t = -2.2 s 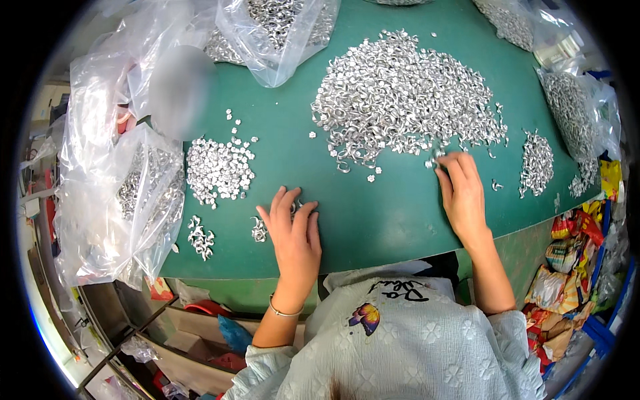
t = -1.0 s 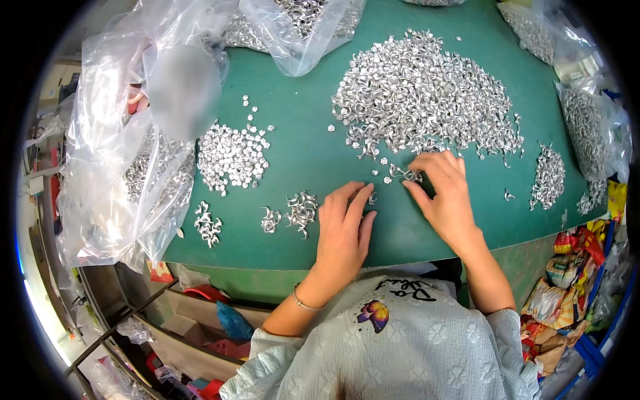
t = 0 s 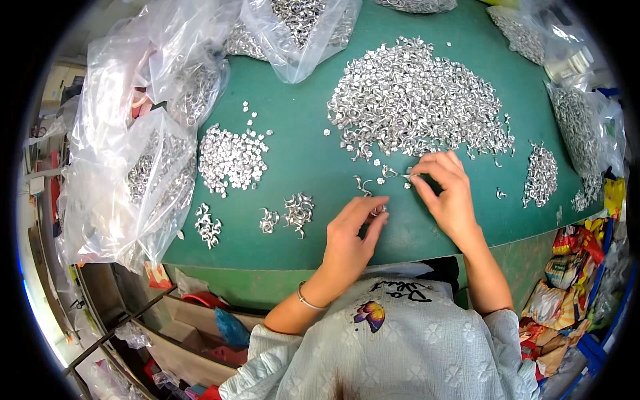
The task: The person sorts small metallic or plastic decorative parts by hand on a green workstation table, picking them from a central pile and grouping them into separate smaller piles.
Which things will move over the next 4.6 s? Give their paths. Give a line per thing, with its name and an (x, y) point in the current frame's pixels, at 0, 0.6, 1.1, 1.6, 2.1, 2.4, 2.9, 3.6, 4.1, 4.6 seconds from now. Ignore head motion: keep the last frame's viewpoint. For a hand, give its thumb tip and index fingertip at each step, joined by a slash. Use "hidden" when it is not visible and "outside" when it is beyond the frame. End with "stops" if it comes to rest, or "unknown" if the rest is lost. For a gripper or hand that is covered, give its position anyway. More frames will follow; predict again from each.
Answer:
curved silver hook piece: (378, 210) (377, 201) (373, 193) hidden hidden hidden hidden hidden hidden hidden
curved silver hoop piece: (409, 176) (439, 130) (386, 76) hidden hidden hidden hidden hidden hidden hidden
left hand: (384, 216)/(385, 198) (377, 209)/(380, 189) (373, 202)/(376, 180) (396, 192)/(393, 157) (367, 228)/(366, 200) (369, 238)/(370, 213) (373, 235)/(356, 197) (367, 227)/(354, 206) (358, 235)/(345, 211) (363, 233)/(345, 205)
right hand: (415, 176)/(417, 166) (440, 113)/(435, 116) (396, 81)/(385, 67) (463, 45)/(464, 38) (438, 157)/(435, 139) (415, 197)/(413, 182) (407, 223)/(403, 211) (391, 205)/(382, 193) (394, 212)/(390, 202) (384, 215)/(369, 199)

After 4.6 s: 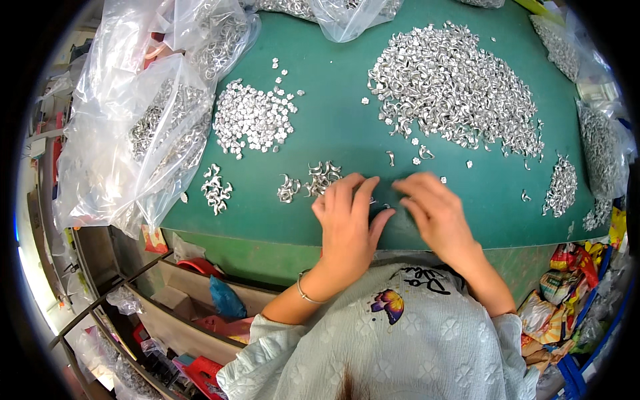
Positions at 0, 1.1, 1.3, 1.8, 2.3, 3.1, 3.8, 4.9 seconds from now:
small curved silver piece: (525, 196) (525, 196) (521, 196) (528, 149) hidden hidden hidden hidden
bunch of curved silver pieces: hidden hidden hidden hidden hidden hidden (451, 181) (430, 196)
left hand: (388, 214)/(376, 181) (409, 173)/(423, 152) (410, 171)/(418, 157) (409, 179)/(415, 147) (392, 178)/(409, 153) (407, 173)/(412, 157) (415, 188)/(423, 154) (403, 199)/(425, 158)
right hand: (413, 197)/(402, 178) (536, 203)/(541, 187) (520, 201)/(523, 193) (519, 145)/(519, 133) unknown

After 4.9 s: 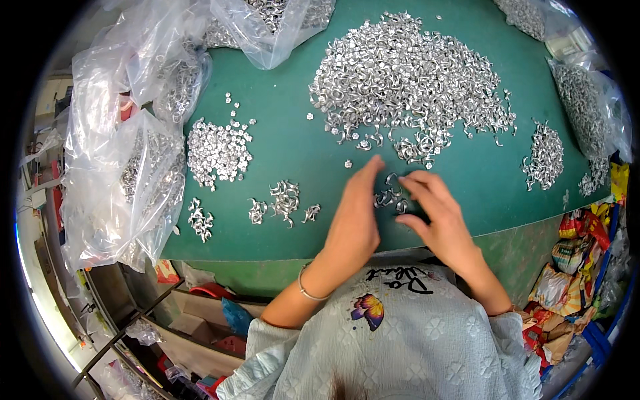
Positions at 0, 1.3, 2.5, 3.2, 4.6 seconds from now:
silver ring piece: hidden hidden (436, 153) (436, 90) hidden
bunch of curved silver pieces: (391, 196) (310, 205) hidden hidden hidden
left hand: (367, 203)/(377, 159) (385, 200)/(389, 168) (387, 204)/(392, 187) (386, 198)/(390, 180) (402, 208)/(405, 172)
right hand: (404, 217)/(406, 179) (419, 200)/(424, 177) (444, 158)/(444, 151) (445, 91)/(435, 93) (443, 195)/(449, 175)

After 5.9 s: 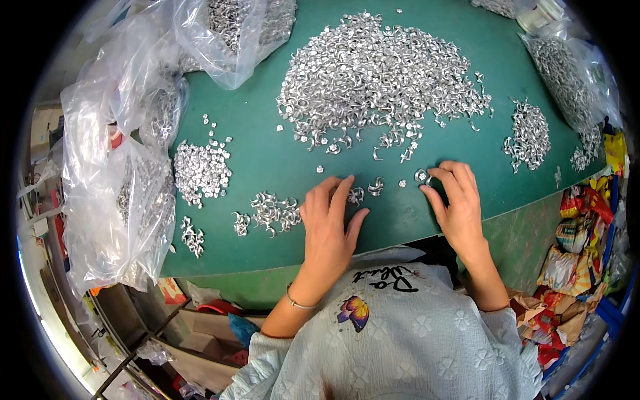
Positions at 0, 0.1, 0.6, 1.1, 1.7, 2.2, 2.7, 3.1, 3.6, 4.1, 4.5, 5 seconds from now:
curved silver hook piece: (421, 176) (420, 175) (421, 174) (418, 191) (404, 204) hidden hidden hidden hidden hidden hidden hidden
bunch of curved silver pieces: (366, 191) (365, 191) (365, 191) (365, 191) (365, 191) (361, 195) (352, 197) (332, 195) (351, 195) (356, 194) (363, 195) (365, 197)
left hand: (360, 213)/(350, 178) (355, 216)/(344, 183) (357, 211)/(351, 182) (362, 208)/(356, 172) (350, 210)/(339, 172) (348, 207)/(347, 177) (333, 208)/(327, 181) (320, 207)/(316, 179) (326, 207)/(324, 179) (331, 205)/(328, 177) (341, 204)/(338, 174) (427, 191)/(432, 157)
right hand: (424, 191)/(433, 171) (440, 183)/(448, 169) (423, 179)/(423, 158) (414, 197)/(414, 187) (406, 207)/(405, 197) (379, 197)/(374, 179) (374, 201)/(368, 183) (346, 200)/(342, 192) (362, 191)/(359, 182) (365, 183)/(365, 175) (380, 175)/(380, 169) (442, 177)/(436, 172)

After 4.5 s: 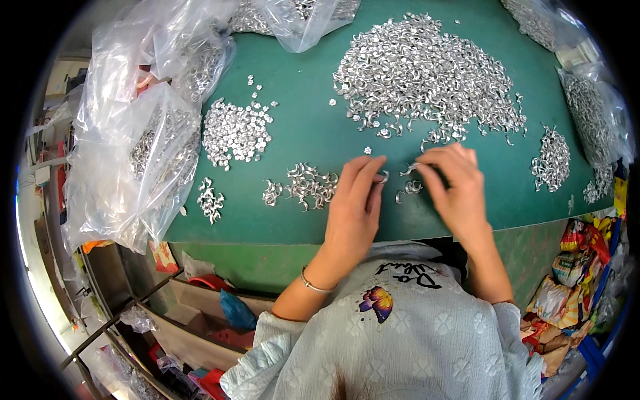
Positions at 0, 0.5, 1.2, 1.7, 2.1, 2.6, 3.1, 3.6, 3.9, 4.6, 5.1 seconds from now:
bunch of curved silver pieces: (404, 184) (405, 186) (407, 187) (331, 177) hidden hidden hidden hidden hidden hidden hidden
left hand: (381, 189)/(387, 158) (461, 192)/(474, 161) (400, 193)/(406, 176) (339, 187)/(346, 171) (395, 160)/(402, 131) (398, 178)/(410, 155) (394, 192)/(410, 168) (387, 192)/(397, 168) (392, 184)/(392, 158) (377, 185)/(374, 158) (367, 184)/(372, 159)
right hand: (423, 168)/(424, 162) (477, 182)/(473, 176) (502, 177)/(510, 162) (474, 151)/(476, 142) (412, 165)/(419, 128) (455, 174)/(458, 155) (442, 186)/(433, 163) (430, 182)/(430, 162) (421, 181)/(427, 171) (409, 173)/(408, 156) (403, 178)/(401, 174)

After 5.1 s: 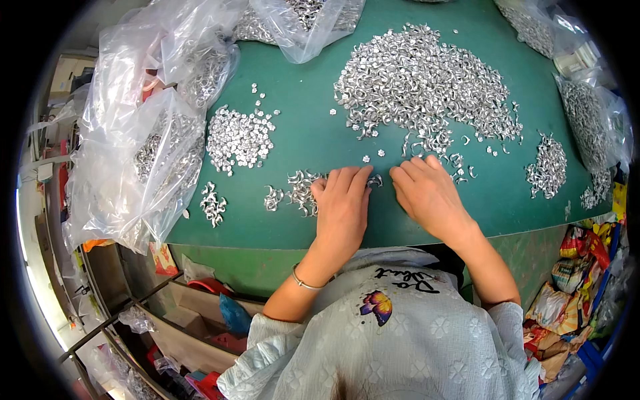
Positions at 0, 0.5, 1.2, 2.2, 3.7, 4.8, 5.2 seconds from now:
left hand: (367, 191)/(371, 167) (360, 195)/(362, 166) (350, 192)/(350, 176) (498, 210)/(509, 188) (396, 210)/(403, 186) (387, 196)/(399, 172) (390, 195)/(397, 168)
right hand: (401, 185)/(400, 182) (484, 166)/(486, 159) (460, 202)/(463, 195) (530, 175)/(535, 172) (419, 171)/(418, 145) (419, 194)/(417, 164) (418, 211)/(422, 171)

